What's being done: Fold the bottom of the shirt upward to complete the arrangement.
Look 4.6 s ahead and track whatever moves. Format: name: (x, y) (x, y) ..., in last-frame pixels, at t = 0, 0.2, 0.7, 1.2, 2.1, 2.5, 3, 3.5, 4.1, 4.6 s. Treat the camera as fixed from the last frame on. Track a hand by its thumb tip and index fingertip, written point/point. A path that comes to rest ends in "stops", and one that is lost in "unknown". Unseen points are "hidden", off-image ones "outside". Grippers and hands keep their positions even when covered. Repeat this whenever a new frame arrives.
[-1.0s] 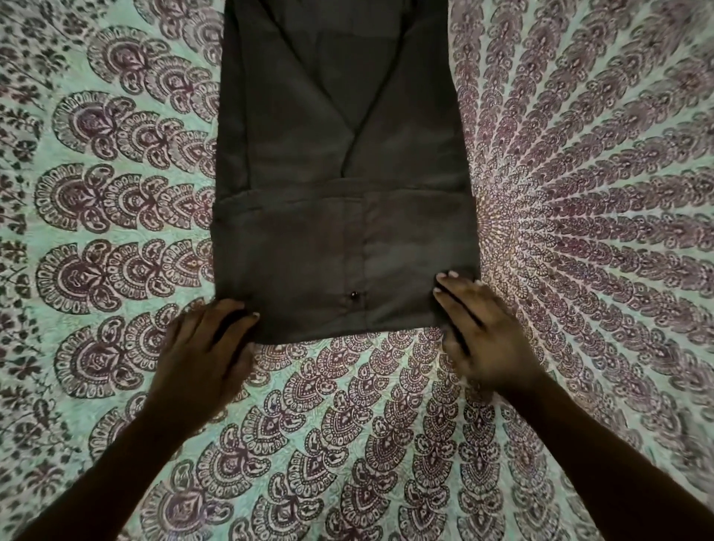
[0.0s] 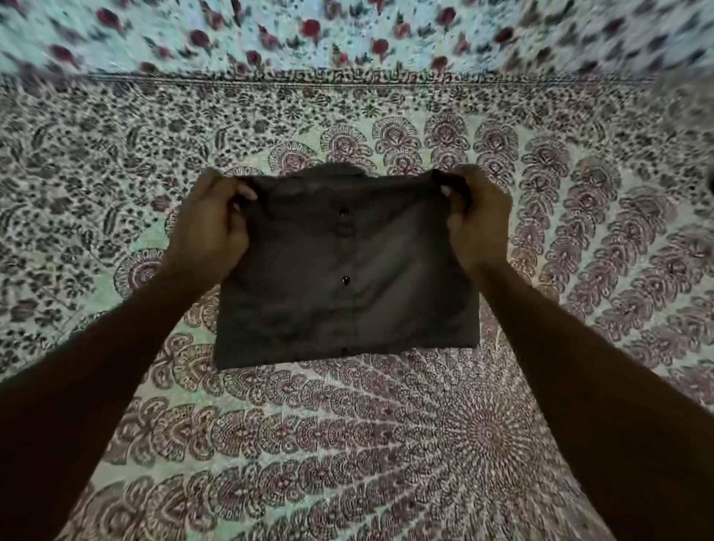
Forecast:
dark brown button-up shirt: (348, 265) (342, 257) (339, 258) (339, 258) (340, 256) (355, 251) (317, 306) outside outside outside
left hand: (228, 215)/(246, 200) (250, 198)/(249, 186) (316, 273)/(298, 233) (316, 272)/(292, 229) (264, 314)/(206, 326) (318, 308)/(314, 295) (190, 380)/(239, 379) outside outside outside
right hand: (455, 186)/(446, 178) (435, 180)/(432, 161) (351, 259)/(360, 219) (335, 227)/(347, 190) (307, 255)/(305, 246) (253, 262)/(291, 246) (326, 340)/(310, 308) outside outside outside

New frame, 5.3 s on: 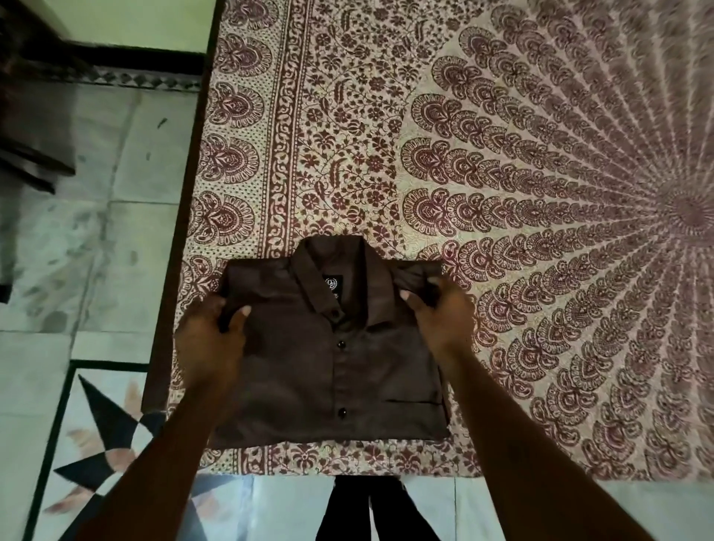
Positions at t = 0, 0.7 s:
left hand: (246, 310)/(232, 308) (312, 363)/(285, 309)
right hand: (406, 292)/(424, 285) (357, 387)/(380, 328)

